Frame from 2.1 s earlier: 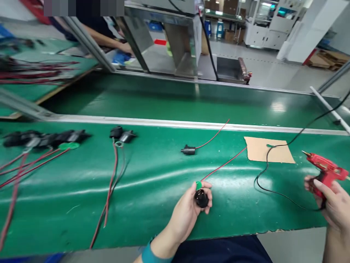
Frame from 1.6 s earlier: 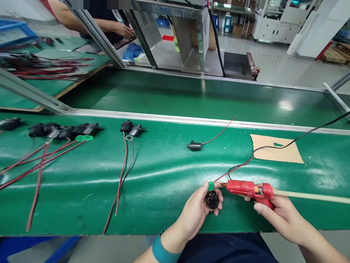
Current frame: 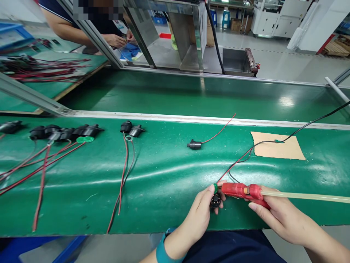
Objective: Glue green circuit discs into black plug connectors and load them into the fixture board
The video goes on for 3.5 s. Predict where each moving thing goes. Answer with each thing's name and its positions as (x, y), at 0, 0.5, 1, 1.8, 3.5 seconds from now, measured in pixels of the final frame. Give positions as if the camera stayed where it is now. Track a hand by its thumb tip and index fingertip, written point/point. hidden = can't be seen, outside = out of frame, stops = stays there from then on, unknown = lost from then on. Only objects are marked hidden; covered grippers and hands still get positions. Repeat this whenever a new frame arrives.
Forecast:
red hot glue gun: (246, 192) (306, 169) (314, 166) stops
black plug connector with green disc and red wire: (215, 199) (213, 198) (202, 205) (205, 209) (209, 208)
left hand: (216, 185)/(228, 191) (212, 183)/(227, 184) (202, 191)/(215, 200) (207, 202)/(216, 208) (216, 210)/(217, 204)
right hand: (252, 207)/(244, 202) (308, 177)/(298, 178) (295, 169)/(294, 158) (216, 208)/(217, 213) (217, 215)/(219, 215)

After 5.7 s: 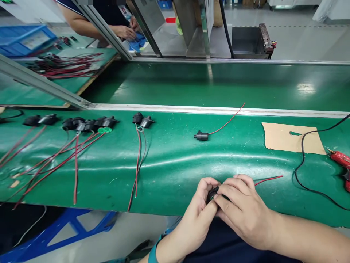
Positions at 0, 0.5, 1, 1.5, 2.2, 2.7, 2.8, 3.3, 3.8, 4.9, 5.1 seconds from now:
black plug connector with green disc and red wire: (213, 194) (216, 195) (216, 194) (217, 194) (218, 191) (218, 192) (218, 193) (217, 192) (214, 198) (222, 190) (224, 190)
left hand: (219, 197)/(221, 188) (222, 199)/(224, 187) (224, 197)/(225, 187) (223, 195)/(225, 187) (225, 194)/(224, 183) (225, 194)/(225, 185) (225, 194)/(225, 186) (224, 194)/(224, 187) (209, 194)/(218, 195) (223, 190)/(227, 181) (225, 190)/(230, 183)
right hand: (216, 207)/(214, 200) (223, 202)/(217, 204) (224, 204)/(218, 202) (226, 207)/(222, 201) (226, 202)/(220, 198) (226, 201)/(219, 196) (226, 201)/(218, 197) (226, 202)/(217, 197) (240, 201)/(234, 191) (224, 202)/(221, 191) (227, 199)/(223, 189)

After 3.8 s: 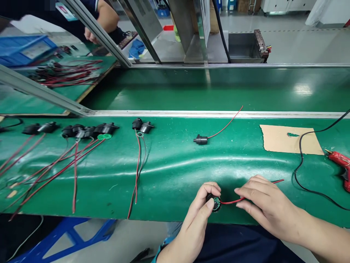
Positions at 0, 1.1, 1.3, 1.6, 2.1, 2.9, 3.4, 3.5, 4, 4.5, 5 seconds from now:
black plug connector with green disc and red wire: (214, 202) (224, 192) (225, 192) (226, 189) (225, 192) (227, 193) (190, 159) (190, 155) (190, 149) stops
black plug connector with green disc and red wire: (147, 128) (147, 128) (147, 128) (147, 128) (147, 128) (147, 128) (147, 128) (147, 128) (148, 134) (149, 141) (213, 205)
left hand: (210, 198)/(219, 199) (224, 193)/(227, 185) (225, 193)/(230, 186) (228, 191)/(235, 189) (225, 194)/(228, 183) (222, 195)/(227, 183) (195, 160)/(192, 153) (197, 157)/(194, 151) (135, 134)/(156, 125) (163, 142)/(161, 145) (219, 195)/(219, 205)
right hand: (240, 204)/(234, 195) (224, 206)/(221, 194) (227, 202)/(223, 193) (228, 201)/(223, 191) (227, 203)/(221, 190) (226, 208)/(221, 190) (260, 134)/(259, 123) (249, 152)/(246, 141) (230, 174)/(227, 172) (223, 179)/(220, 174) (220, 195)/(212, 189)

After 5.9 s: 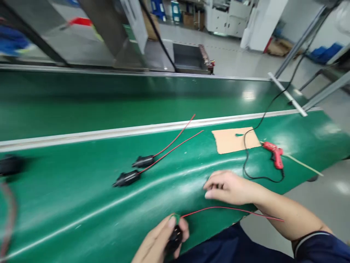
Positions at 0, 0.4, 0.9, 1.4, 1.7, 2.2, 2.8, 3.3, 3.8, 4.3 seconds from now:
red hot glue gun: (275, 152) (277, 150) (286, 160) (208, 196) (204, 199) (203, 199) (203, 199) (200, 203) stops
black plug connector with green disc and red wire: (173, 238) (173, 229) (173, 219) (175, 224) (176, 223) (178, 223) (179, 224) stops
right hand: (213, 190)/(215, 189) (274, 158)/(281, 163) (285, 169)/(274, 167) (216, 207)/(208, 199) (215, 207)/(211, 207) (215, 206)/(211, 205) (216, 204)/(214, 204) (215, 207)/(209, 209) (219, 208)/(209, 203) (217, 207)/(212, 209)

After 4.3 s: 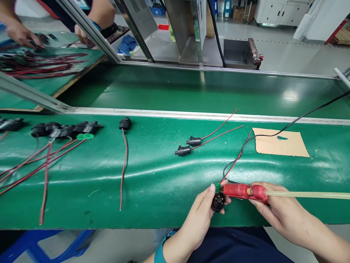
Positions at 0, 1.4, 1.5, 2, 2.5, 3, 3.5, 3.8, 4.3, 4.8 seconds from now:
red hot glue gun: (248, 192) (245, 196) (245, 196) (301, 177) (324, 164) stops
black plug connector with green disc and red wire: (218, 202) (217, 203) (217, 203) (214, 200) (209, 203) (200, 216) (201, 213) (203, 209) (207, 210) (204, 207)
left hand: (216, 184)/(229, 184) (217, 184)/(230, 183) (217, 184)/(229, 183) (210, 182)/(224, 181) (207, 185)/(222, 186) (200, 201)/(215, 206) (201, 195)/(213, 204) (205, 205)/(210, 207) (209, 210)/(212, 213) (208, 210)/(208, 209)
right hand: (255, 201)/(249, 200) (254, 206)/(245, 199) (254, 205)/(245, 200) (299, 190)/(293, 185) unknown

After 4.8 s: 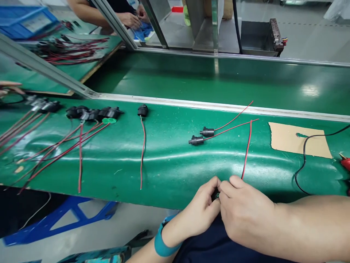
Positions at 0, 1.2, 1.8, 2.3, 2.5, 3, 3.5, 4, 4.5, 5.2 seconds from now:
black plug connector with green disc and red wire: (216, 196) (219, 194) (227, 186) (227, 183) (228, 182) (216, 175) (221, 178) (222, 184) (222, 185) (222, 187)
left hand: (220, 199)/(220, 198) (221, 202)/(229, 187) (228, 185)/(230, 178) (234, 181)/(234, 179) (234, 180)/(233, 179) (222, 173)/(218, 169) (226, 179)/(220, 172) (227, 187)/(221, 177) (229, 190)/(221, 179) (228, 194)/(221, 181)

